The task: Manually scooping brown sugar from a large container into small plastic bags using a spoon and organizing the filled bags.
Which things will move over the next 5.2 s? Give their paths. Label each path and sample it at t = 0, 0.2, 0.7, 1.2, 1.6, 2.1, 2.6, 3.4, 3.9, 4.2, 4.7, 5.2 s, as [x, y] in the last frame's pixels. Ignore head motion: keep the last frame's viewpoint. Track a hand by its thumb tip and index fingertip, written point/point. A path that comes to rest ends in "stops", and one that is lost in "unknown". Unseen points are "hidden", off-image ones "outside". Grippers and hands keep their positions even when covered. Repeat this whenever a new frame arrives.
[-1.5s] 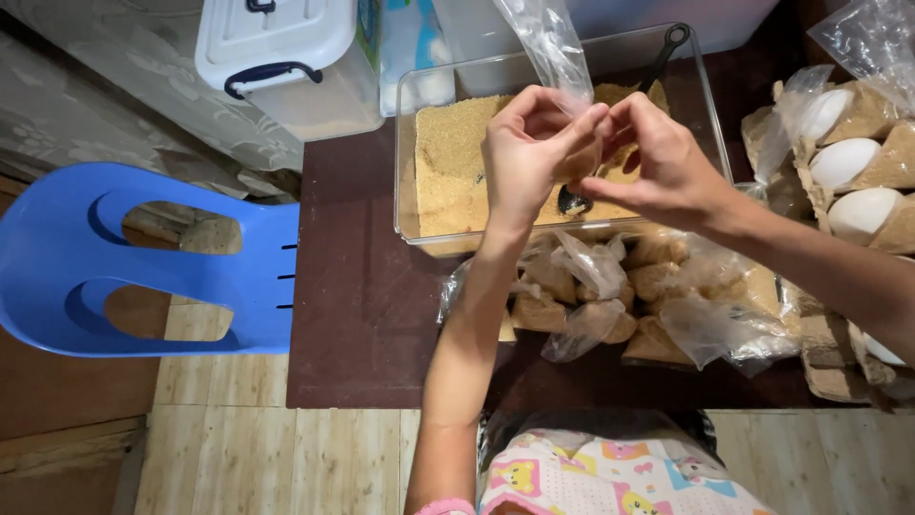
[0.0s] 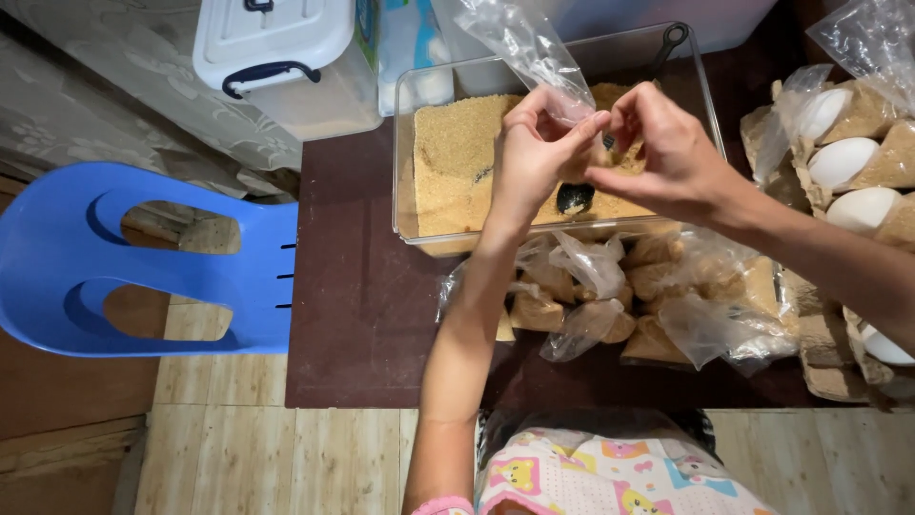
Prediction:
small plastic bag of brown sugar: [593, 154] [599, 161] [606, 158] [603, 150] [598, 180] [598, 151] [600, 159] [590, 178] [719, 106] [630, 104] [635, 139] [615, 168]
left hand: [607, 121]/[585, 124] [624, 129]/[599, 125] [606, 123]/[595, 111] [594, 111]/[580, 103] [595, 139]/[585, 93] [587, 110]/[578, 107] [607, 116]/[594, 117] [615, 148]/[615, 138] [650, 80]/[657, 59] [622, 79]/[620, 62] [616, 129]/[623, 112] [619, 139]/[614, 124]
right hand: [591, 169]/[619, 135] [600, 172]/[619, 131] [614, 123]/[613, 92] [621, 128]/[614, 113] [619, 117]/[579, 127] [620, 101]/[632, 88] [614, 131]/[611, 101] [656, 88]/[640, 89] [639, 132]/[645, 118] [610, 113]/[615, 149] [652, 79]/[668, 119] [643, 86]/[639, 89]

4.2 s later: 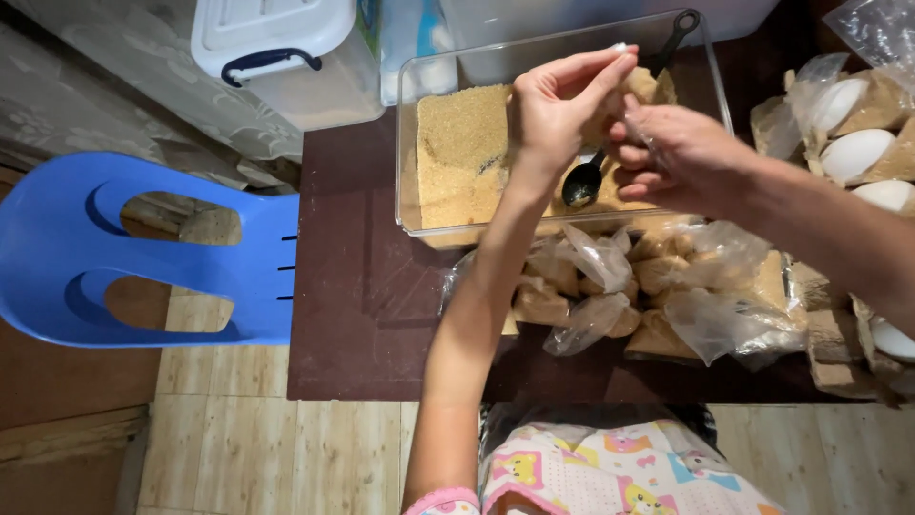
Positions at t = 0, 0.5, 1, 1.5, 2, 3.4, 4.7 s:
small plastic bag of brown sugar: [639, 93] [643, 129] [622, 159] [620, 182] [620, 174] [623, 168] [620, 160]
left hand: [631, 67]/[629, 49] [624, 118]/[632, 101] [627, 129]/[623, 113] [628, 145]/[638, 125] [622, 131]/[622, 120] [622, 132]/[630, 102] [621, 121]/[619, 107]
right hand: [617, 102]/[622, 140] [662, 67]/[677, 109] [652, 75]/[648, 77] [646, 132]/[631, 116] [634, 135]/[627, 130] [649, 106]/[643, 97] [645, 76]/[643, 67]

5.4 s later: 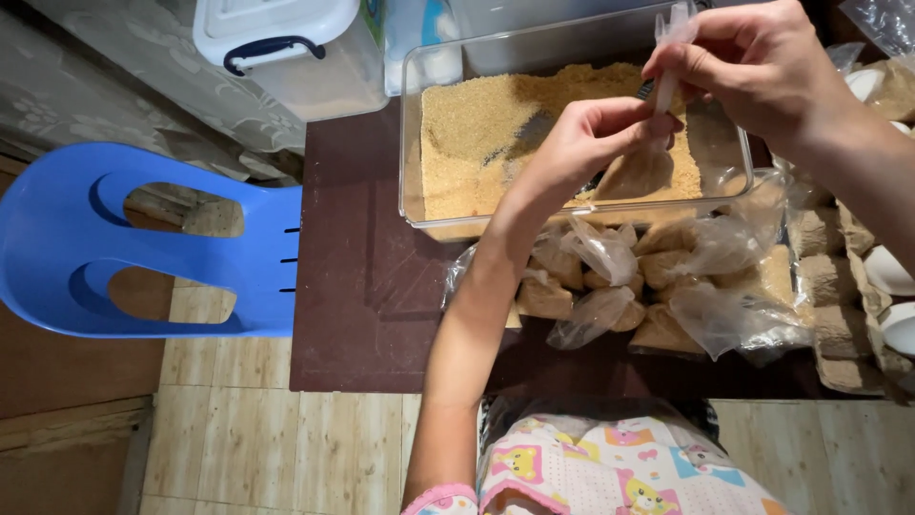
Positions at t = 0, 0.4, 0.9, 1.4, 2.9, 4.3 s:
clear plastic tub of brown sugar: [569, 116] [569, 116] [569, 116] [569, 116] [569, 120] [422, 153]
small plastic bag of brown sugar: [636, 170] [633, 173] [641, 169] [631, 181] [753, 161] [715, 165]
left hand: [660, 129]/[679, 117] [655, 129]/[675, 128] [659, 139]/[690, 140] [646, 132]/[672, 139] [627, 217]/[584, 227] [560, 206]/[554, 194]
right hand: [659, 46]/[653, 73] [660, 62]/[647, 69] [663, 69]/[668, 73] [646, 115]/[644, 122] [832, 102]/[843, 106] [801, 104]/[816, 107]

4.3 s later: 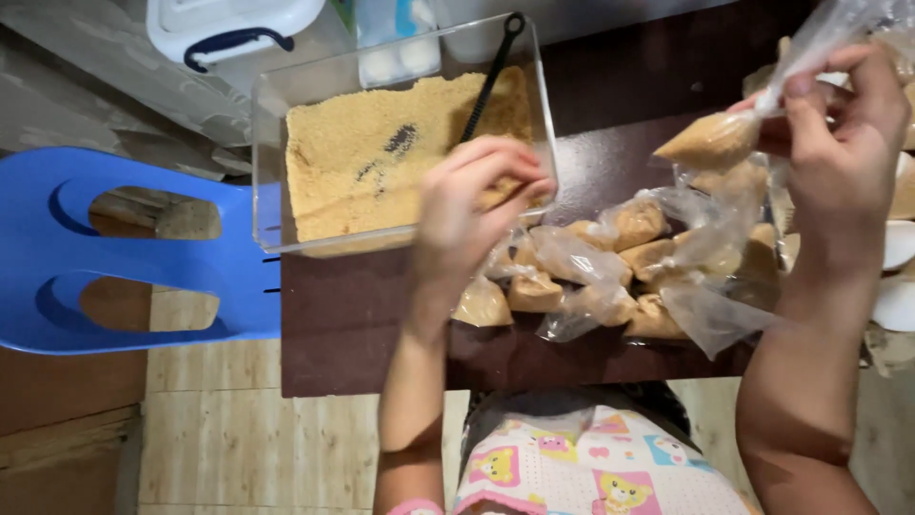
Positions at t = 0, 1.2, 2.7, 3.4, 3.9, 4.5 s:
small plastic bag of brown sugar: [711, 140] [647, 166] [602, 96] [582, 38] stops
small plastic bag of brown sugar: [635, 222] [660, 219] [634, 117] [599, 66] stops
small plastic bag of brown sugar: [593, 237] hidden hidden hidden hidden [632, 150]
left hand: [554, 191]/[546, 179] [654, 137]/[626, 122] [638, 220]/[614, 181] [631, 215]/[614, 178] [636, 221]/[619, 183] [612, 238]/[596, 204]
right hand: [795, 72]/[811, 75] [658, 202]/[668, 191] [624, 77]/[652, 60] [614, 38]/[623, 17] [645, 136]/[642, 125] [661, 154]/[643, 137]

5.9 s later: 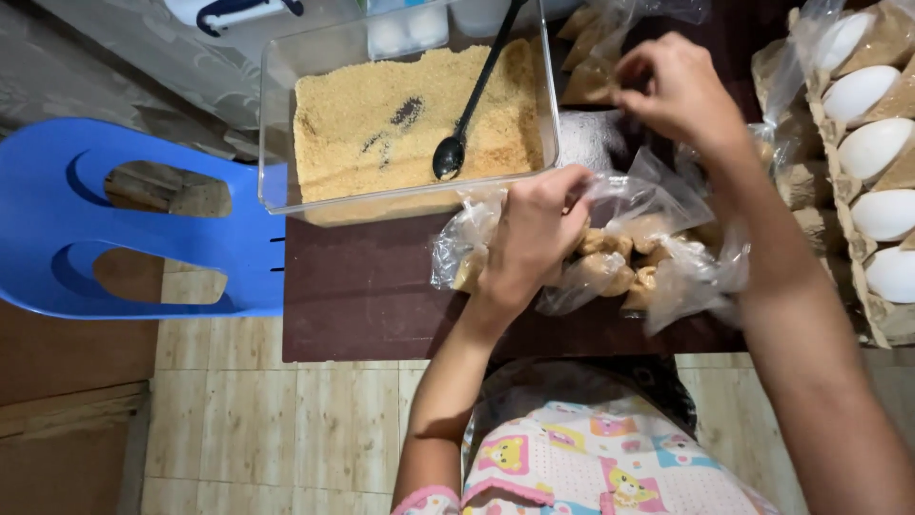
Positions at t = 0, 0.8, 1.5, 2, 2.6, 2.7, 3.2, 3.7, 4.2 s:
small plastic bag of brown sugar: [643, 230] [593, 123] [586, 109] stops
small plastic bag of brown sugar: [600, 243] [600, 243] [600, 243] [598, 207] [594, 148] [593, 146] [593, 146] hidden hidden
small plastic bag of brown sugar: [550, 269] [549, 266] [549, 261] [552, 260] [571, 227] [571, 226] [610, 193] [616, 186] [622, 179]
small plastic bag of brown sugar: hidden [654, 228] [654, 228] [654, 228] [654, 228] [654, 228] [650, 220] [670, 154] [646, 90]
left hand: [592, 198]/[596, 183] [512, 250]/[521, 252] [542, 229]/[538, 215] [530, 229]/[533, 237] [550, 210]/[562, 185] [553, 215]/[564, 190] [577, 212]/[604, 177] [595, 148]/[601, 138] [593, 157]/[604, 141]
right hand: [609, 108]/[618, 81] [607, 117]/[598, 81] [636, 101]/[633, 74] [615, 176]/[604, 185] [612, 140]/[611, 114] [635, 147]/[627, 125] [666, 248]/[661, 220] [687, 136]/[665, 118] [677, 51]/[652, 33]

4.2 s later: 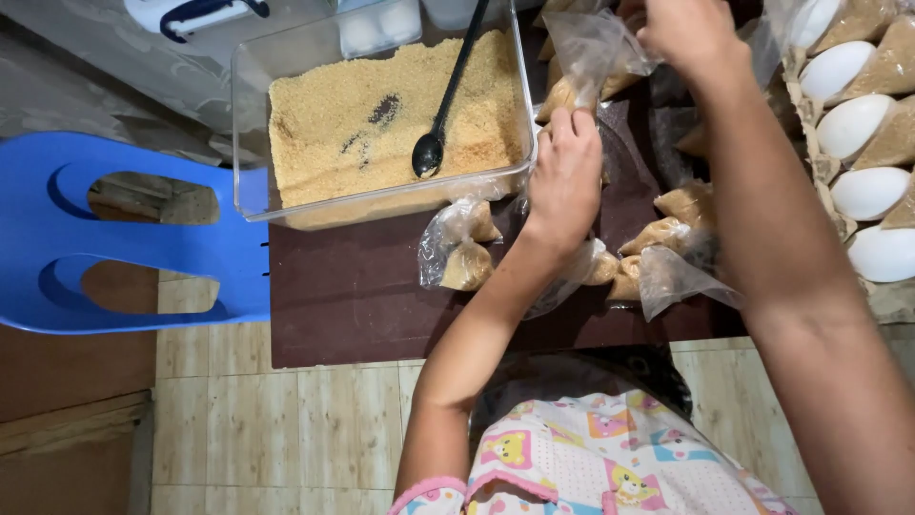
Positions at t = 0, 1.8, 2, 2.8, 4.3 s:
small plastic bag of brown sugar: [622, 79] [646, 113] [628, 105] [627, 78] [617, 93]
small plastic bag of brown sugar: [695, 139] hidden [700, 96] hidden [653, 92]
small plastic bag of brown sugar: [685, 205] [685, 205] [685, 205] [685, 205] [634, 128]
left hand: [572, 150]/[582, 133] [663, 28]/[673, 10] [643, 16]/[648, 14] [616, 129]/[627, 115] [616, 121]/[611, 91]

